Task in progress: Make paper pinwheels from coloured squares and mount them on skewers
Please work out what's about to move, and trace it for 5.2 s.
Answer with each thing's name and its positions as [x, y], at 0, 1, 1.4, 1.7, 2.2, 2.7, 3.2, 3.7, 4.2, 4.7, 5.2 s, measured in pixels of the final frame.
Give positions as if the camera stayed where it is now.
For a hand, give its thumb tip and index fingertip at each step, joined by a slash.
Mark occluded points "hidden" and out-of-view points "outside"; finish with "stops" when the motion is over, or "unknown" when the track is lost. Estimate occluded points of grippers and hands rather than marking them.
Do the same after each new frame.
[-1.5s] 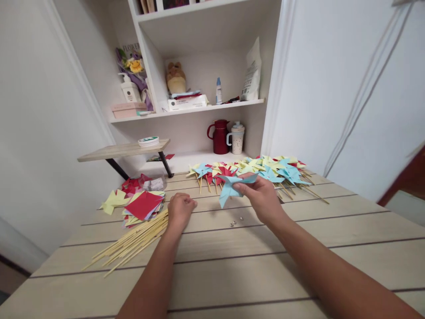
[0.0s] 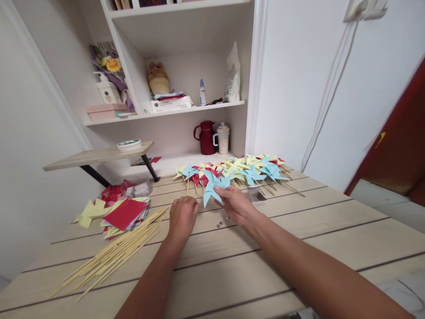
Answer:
light blue paper pinwheel: [212, 186] [209, 201] [211, 214] [211, 213] [211, 210] [213, 210] [212, 211] [211, 211] stops
wooden skewer: [205, 210] [170, 189] [208, 204] [207, 202] [204, 201] [209, 202] stops
left hand: [196, 204]/[198, 208] [174, 194]/[175, 188] [201, 215]/[211, 207] [202, 217]/[212, 207] [201, 213]/[209, 212] [198, 215]/[208, 217] [195, 213]/[207, 209] [192, 216]/[206, 205] stops
right hand: [214, 186]/[217, 187] [214, 197]/[211, 196] [216, 211]/[206, 209] [217, 210]/[208, 206] [218, 205]/[212, 205] [219, 204]/[214, 206] [220, 204]/[214, 207] [219, 204]/[213, 208] stops

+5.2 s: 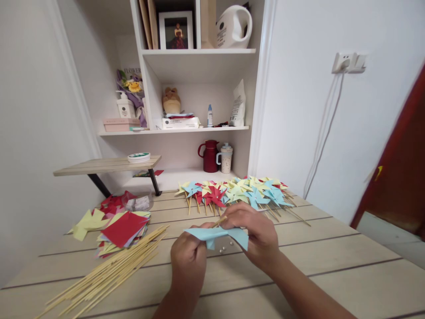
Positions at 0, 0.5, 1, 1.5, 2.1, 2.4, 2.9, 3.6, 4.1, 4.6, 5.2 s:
light blue paper pinwheel: [216, 234] [216, 234] [216, 234] [216, 234] [216, 233] [215, 232] [214, 233] [216, 242] [221, 246] [227, 253] [229, 258]
wooden skewer: [215, 225] [215, 225] [215, 225] [215, 226] [215, 224] [214, 225] [214, 225] [216, 234] [215, 234] [218, 243] [220, 246]
left hand: [198, 238]/[214, 227] [198, 238]/[214, 228] [197, 237]/[214, 224] [196, 237]/[213, 227] [197, 237]/[213, 225] [197, 236]/[213, 225] [194, 236]/[210, 226] [200, 244]/[210, 238] [201, 246]/[210, 232] [201, 247]/[210, 236] [202, 245]/[208, 235]
right hand: [228, 226]/[222, 229] [228, 226]/[222, 229] [228, 227]/[224, 230] [228, 226]/[222, 229] [229, 226]/[222, 228] [228, 226]/[222, 228] [229, 226]/[222, 229] [229, 236]/[231, 231] [232, 237]/[224, 234] [233, 239]/[224, 239] [240, 240]/[229, 238]

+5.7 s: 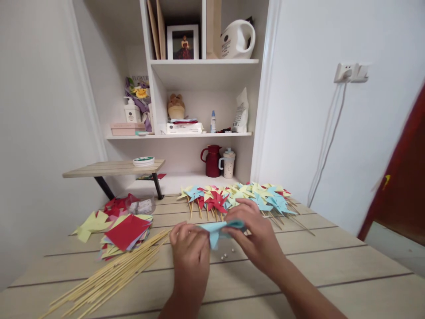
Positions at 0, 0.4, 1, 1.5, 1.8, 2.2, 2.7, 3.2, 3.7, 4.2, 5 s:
light blue paper pinwheel: [218, 229] [222, 223] [235, 281] [235, 281] [236, 282] [213, 279] [199, 272] [190, 294] [202, 268] [190, 278] [191, 274]
wooden skewer: [224, 277] [225, 297] outside outside outside outside [215, 315] [218, 306] [226, 299] [218, 295] [219, 279]
left hand: [203, 236]/[214, 241] [214, 235]/[220, 234] [213, 234]/[214, 238] [226, 314]/[210, 316] outside outside outside [151, 302]/[157, 304] [163, 291]/[170, 298] [179, 313]/outside [219, 299]/[220, 297]
right hand: [225, 226]/[228, 231] [225, 221]/[235, 227] [228, 211]/[225, 207] [240, 202]/[237, 197] [242, 202]/[238, 202] [245, 200]/[242, 202] outside/[229, 299] [230, 313]/[231, 316] [231, 291]/[236, 302] [239, 299]/[236, 305] [232, 289]/[225, 269]

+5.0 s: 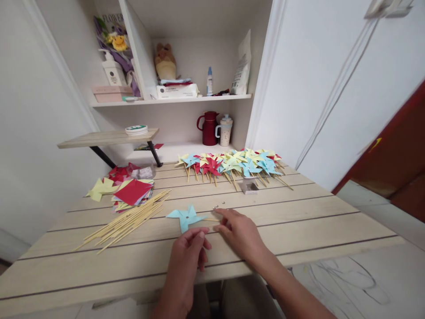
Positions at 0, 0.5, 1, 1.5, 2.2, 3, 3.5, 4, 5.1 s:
light blue paper pinwheel: [187, 218] [185, 214] [200, 186] [203, 188] [190, 194] [205, 199] [206, 196] [208, 192] [234, 146]
wooden skewer: [208, 220] [205, 214] [207, 204] [210, 206] [207, 216] [222, 199] [224, 198] [225, 195] [240, 169]
left hand: [207, 231]/[209, 230] [217, 247]/[222, 247] [206, 218]/[203, 214] [214, 211]/[213, 211] [210, 211]/[210, 220] [188, 222]/[188, 226] [192, 225]/[192, 228] stops
right hand: [219, 226]/[214, 215] [216, 215]/[215, 217] [212, 214]/[216, 217] [215, 217]/[220, 220] [210, 220]/[214, 226] [240, 202]/[236, 202] [241, 202]/[237, 201] [243, 202]/[238, 202] [240, 174]/[242, 180]

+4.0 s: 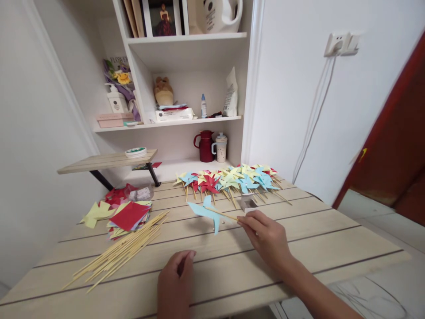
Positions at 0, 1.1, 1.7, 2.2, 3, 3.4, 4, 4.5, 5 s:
light blue paper pinwheel: [207, 213] [229, 166] [191, 179] [191, 181] stops
wooden skewer: [224, 215] [238, 188] [195, 191] [196, 192] [197, 194] [189, 201] stops
left hand: [194, 252]/[196, 256] [195, 253]/[195, 255] [194, 253]/[200, 257] [195, 255]/[202, 261] [197, 257]/[203, 262] [181, 254]/[188, 257] [134, 210]/[135, 203] [142, 223]/[142, 217] [137, 223]/[141, 219]
right hand: [243, 222]/[238, 222] [237, 193]/[240, 199] [193, 190]/[194, 191] unknown

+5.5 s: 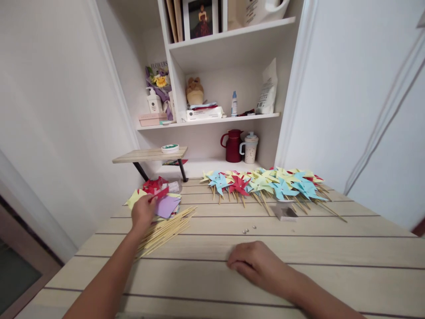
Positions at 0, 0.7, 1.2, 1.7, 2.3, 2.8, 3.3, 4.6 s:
red paper square: [160, 194] [252, 220] [261, 215] [250, 223] [237, 208] [239, 208] [238, 207] [228, 213]
left hand: [154, 197]/[156, 198] [242, 235]/[254, 229] [217, 203]/[225, 208] [235, 217]/[235, 228] [225, 209]/[225, 215] [228, 210]/[225, 224] [227, 210]/[224, 225] [228, 210]/[231, 205]
right hand: [233, 264]/[228, 272] [258, 205]/[242, 208] [262, 209]/[261, 202] [255, 219]/[250, 204] [249, 219]/[250, 205] [251, 216]/[252, 207] [252, 217]/[254, 205] [250, 222]/[248, 204]

